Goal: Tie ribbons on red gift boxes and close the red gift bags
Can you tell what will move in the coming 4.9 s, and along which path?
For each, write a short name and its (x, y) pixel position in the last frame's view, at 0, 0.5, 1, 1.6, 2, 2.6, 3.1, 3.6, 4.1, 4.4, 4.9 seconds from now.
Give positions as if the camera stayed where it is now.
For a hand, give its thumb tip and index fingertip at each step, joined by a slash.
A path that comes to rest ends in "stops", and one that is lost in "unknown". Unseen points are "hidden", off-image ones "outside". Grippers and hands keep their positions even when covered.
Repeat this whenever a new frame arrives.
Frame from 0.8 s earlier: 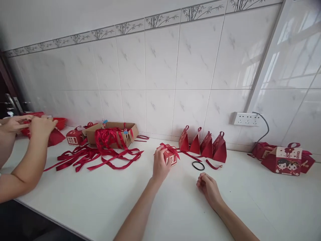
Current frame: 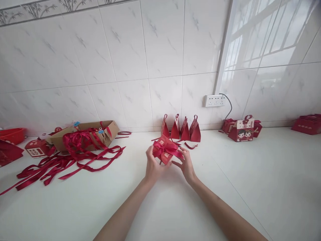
red gift box with ribbon bow and cord handle: (165, 150) (170, 162) (172, 163) (172, 161) (172, 163) (170, 162) stops
left hand: (169, 162)/(153, 145) (165, 163)/(161, 147) (165, 159)/(164, 151) (165, 154)/(164, 147) (161, 152)/(163, 151) (168, 159)/(165, 150) (169, 158)/(161, 150) stops
right hand: (182, 150)/(178, 150) (176, 152)/(174, 147) (177, 152)/(177, 150) (179, 152)/(183, 160) (180, 155)/(185, 159) (179, 155)/(185, 160) (176, 158)/(180, 164) (177, 179)/(179, 186) (176, 169)/(180, 178) (176, 176)/(182, 187) (168, 181)/(175, 192)

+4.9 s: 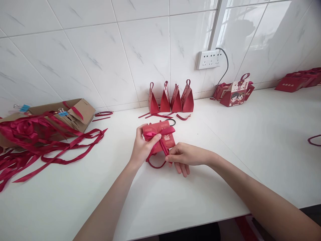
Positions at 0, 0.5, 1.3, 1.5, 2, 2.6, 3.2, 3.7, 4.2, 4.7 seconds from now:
left hand: (160, 133)/(150, 125) (163, 135)/(151, 125) (151, 131)/(148, 137) (151, 131)/(147, 134) (151, 132)/(148, 132) (149, 132)/(143, 132) (151, 133)/(146, 131) (156, 135)/(148, 127) (151, 131)/(148, 135) (163, 145)/(167, 146)
right hand: (162, 161)/(172, 170) (172, 128)/(179, 136) (171, 130)/(178, 138) (172, 129)/(178, 138) (172, 128)/(180, 138) (173, 128)/(179, 137) (171, 153)/(169, 119) stops

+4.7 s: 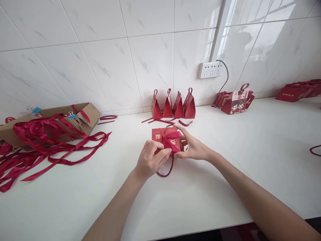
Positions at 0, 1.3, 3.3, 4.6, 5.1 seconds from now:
red gift box with ribbon bow and cord handle: (167, 141) (257, 239) hidden (187, 152) (187, 152)
left hand: (166, 149)/(170, 151) (146, 141)/(147, 143) (151, 150)/(146, 147) (152, 156)/(140, 139) (100, 124)/(90, 125)
right hand: (175, 155)/(172, 127) outside/(204, 211) unknown

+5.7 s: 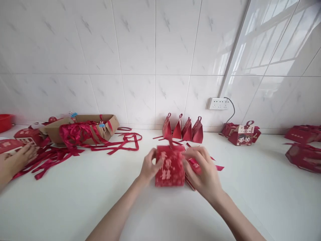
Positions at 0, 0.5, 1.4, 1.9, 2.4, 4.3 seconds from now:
red gift box with ribbon bow and cord handle: (197, 169) (197, 169) (197, 169) (197, 169) (197, 169) (90, 163)
red gift bag with floral pattern and gold characters: (170, 166) (173, 174) (173, 174) (174, 174) (173, 174) (119, 142)
left hand: (161, 155)/(159, 154) (179, 156)/(178, 156) (174, 153)/(175, 156) (174, 154)/(174, 157) (170, 171)/(172, 158) (85, 175)/(49, 172)
right hand: (185, 163)/(182, 159) (183, 157)/(182, 154) (183, 160)/(177, 161) (180, 160)/(179, 157) (181, 162)/(183, 151) (182, 161)/(179, 156)

